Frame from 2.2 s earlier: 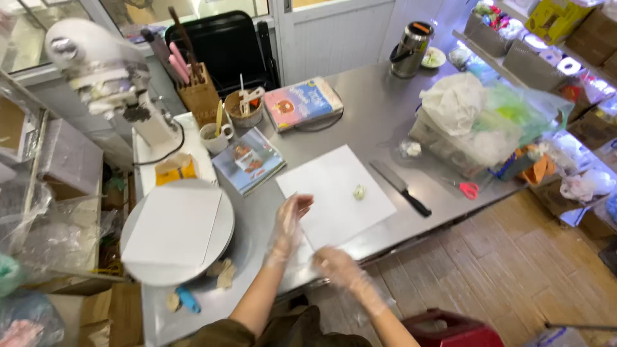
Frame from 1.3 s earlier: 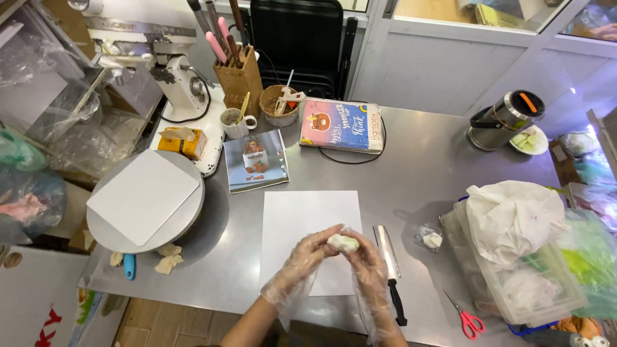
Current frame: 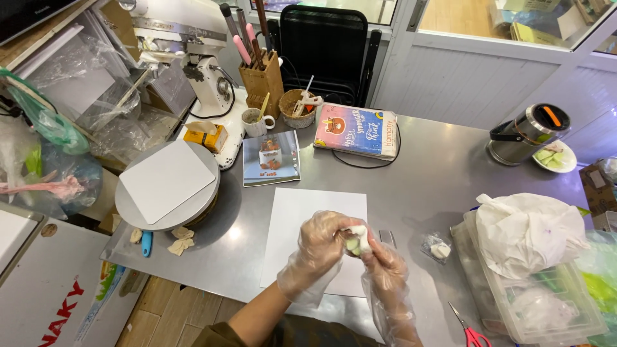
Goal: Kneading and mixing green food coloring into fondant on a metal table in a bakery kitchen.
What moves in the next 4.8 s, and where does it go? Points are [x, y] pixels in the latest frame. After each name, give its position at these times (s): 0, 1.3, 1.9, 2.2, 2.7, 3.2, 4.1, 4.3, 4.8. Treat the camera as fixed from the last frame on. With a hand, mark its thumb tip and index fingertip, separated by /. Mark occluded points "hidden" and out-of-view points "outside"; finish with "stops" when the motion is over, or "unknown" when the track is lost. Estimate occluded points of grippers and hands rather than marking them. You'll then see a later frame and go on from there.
green and white fondant lump: [356, 240] [375, 246] hidden hidden hidden [343, 235] hidden hidden [335, 232]
left hand: [348, 228]/[357, 222] [369, 264]/[382, 250] [366, 264]/[364, 240] [313, 214]/[325, 233] [336, 250]/[383, 249] [344, 213]/[355, 209] [344, 231]/[385, 245] [350, 235]/[386, 252] [326, 199]/[338, 215]
right hand: [367, 254]/[367, 235] [399, 227]/[378, 234] [393, 242]/[339, 243] [395, 259]/[342, 253] [399, 229]/[388, 240] [350, 260]/[354, 218] [383, 245]/[383, 237] [437, 242]/[418, 240] [386, 271]/[395, 232]

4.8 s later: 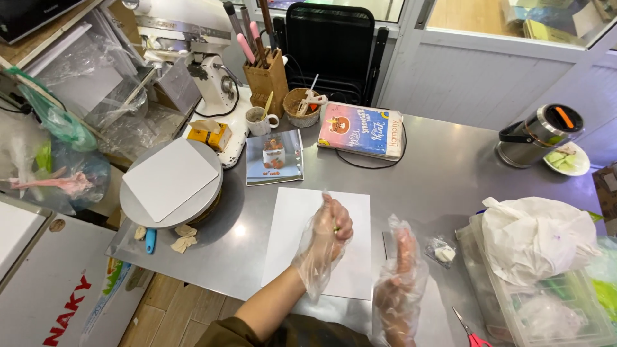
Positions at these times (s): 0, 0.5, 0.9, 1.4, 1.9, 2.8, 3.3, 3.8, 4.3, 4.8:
green and white fondant lump: [336, 229] [361, 231] [384, 233] [362, 241] [363, 238] [383, 254] [375, 266] [354, 250] [333, 234] [332, 232]
left hand: [328, 196]/[340, 213] [350, 235]/[387, 243] [371, 240]/[373, 211] [356, 232]/[355, 236] [363, 249]/[366, 219] [354, 261]/[380, 220] [363, 269]/[373, 265] [375, 285]/[392, 255] [360, 246]/[361, 235] [309, 220]/[332, 247]
right hand: [386, 270]/[397, 231] [409, 247]/[397, 249] [404, 229]/[394, 205] [359, 251]/[358, 236] [374, 239]/[368, 250] [395, 246]/[377, 242] [407, 262]/[378, 265] [389, 261]/[357, 243] [427, 250]/[384, 261] [380, 253]/[368, 243]

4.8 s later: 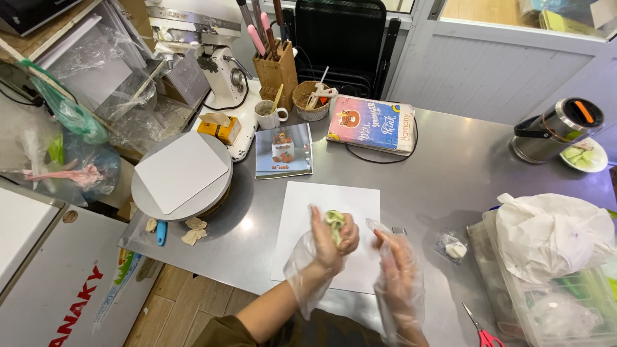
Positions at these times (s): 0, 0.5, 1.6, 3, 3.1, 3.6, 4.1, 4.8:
green and white fondant lump: [335, 226] [401, 225] [326, 220] hidden hidden [367, 251] [367, 263] [377, 266]
left hand: [311, 213]/[334, 240] [341, 231]/[386, 236] [332, 207]/[340, 212] [361, 259]/[384, 242] [365, 261]/[382, 246] [367, 256]/[361, 248] [350, 243]/[361, 258] [371, 277]/[379, 249]
right hand: [383, 247]/[371, 236] [394, 219]/[390, 212] [403, 294]/[426, 233] [376, 255]/[373, 229] [372, 256]/[370, 228] [349, 264]/[362, 239] [392, 243]/[368, 254] [370, 269]/[374, 251]

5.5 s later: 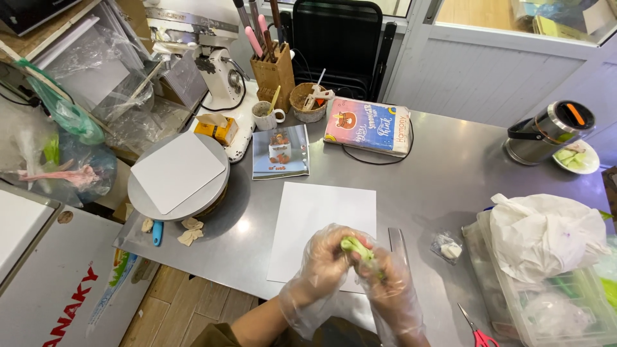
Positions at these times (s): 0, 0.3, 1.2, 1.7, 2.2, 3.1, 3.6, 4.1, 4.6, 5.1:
green and white fondant lump: [359, 251] [350, 242] [382, 260] [372, 285] [368, 267] [370, 266] [361, 262] [373, 257] [364, 240] [385, 232]
left hand: [366, 255]/[370, 246] [340, 219]/[349, 237] [371, 263]/[385, 238] [371, 289]/[385, 277] [359, 251]/[361, 259] [379, 265]/[384, 255] [355, 238]/[351, 252] [371, 275]/[382, 225] [367, 241]/[364, 239] [381, 281]/[380, 230]
right hand: [360, 264]/[361, 261] [359, 264]/[361, 265] [378, 268]/[378, 245] [385, 279]/[346, 270] [363, 271]/[361, 276] [346, 283]/[359, 272] [354, 270]/[358, 277] [364, 257]/[373, 256] [356, 259]/[354, 238] [394, 230]/[376, 239]

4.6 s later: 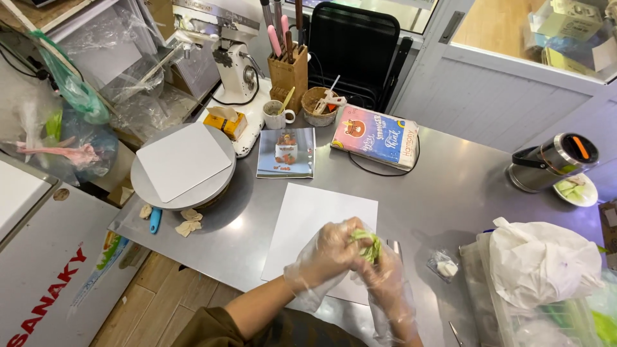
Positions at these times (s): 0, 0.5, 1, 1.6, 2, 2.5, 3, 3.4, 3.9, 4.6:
green and white fondant lump: [367, 246] [388, 240] [361, 248] [360, 258] [328, 235] [373, 233] [363, 235] [365, 248] [361, 256] [351, 258]
left hand: [370, 246]/[368, 244] [387, 286]/[389, 235] [363, 241]/[363, 244] [377, 275]/[388, 242] [334, 208]/[339, 225] [366, 230]/[381, 220] [363, 236]/[368, 236] [364, 227]/[368, 243] [366, 249]/[369, 243] [360, 245]/[361, 246]
right hand: [358, 263]/[356, 243] [397, 238]/[377, 246] [361, 263]/[360, 276] [394, 259]/[361, 269] [430, 270]/[390, 268] [374, 252]/[389, 224] [363, 249]/[366, 246] [377, 244]/[371, 250] [375, 247]/[362, 250] [368, 258]/[363, 265]

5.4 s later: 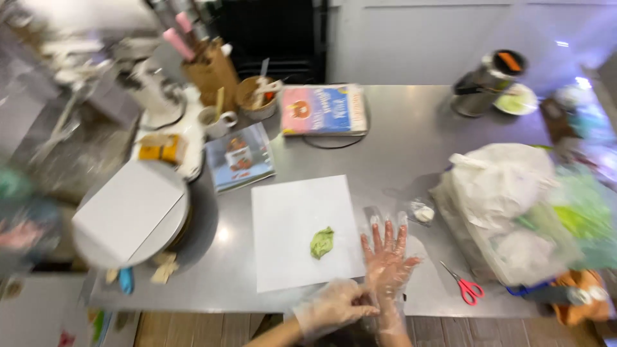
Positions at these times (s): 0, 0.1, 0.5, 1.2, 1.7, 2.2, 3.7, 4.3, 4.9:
white plastic bag: [501, 181] [501, 181] [501, 181] [538, 159] [451, 133] [441, 133] stops
clear plastic storage box lid: [514, 234] [514, 234] [514, 234] [514, 234] [514, 234] [500, 216] [556, 191] [575, 194] [580, 193]
left hand: [371, 318]/[362, 306] [369, 309]/[362, 311] [385, 307]/[380, 300] [520, 149]/[532, 130] [445, 135]/[456, 118] [465, 158]/[461, 158] [513, 147]/[494, 137] [489, 197]/[488, 163] [495, 200]/[488, 148]
right hand: [420, 260]/[404, 224] [429, 262]/[418, 224] [435, 247]/[424, 243] [486, 301]/[480, 301] [501, 276]/[492, 283] [499, 276]/[491, 278] [490, 235]/[519, 208] [514, 235]/[540, 208] [520, 235]/[544, 209]

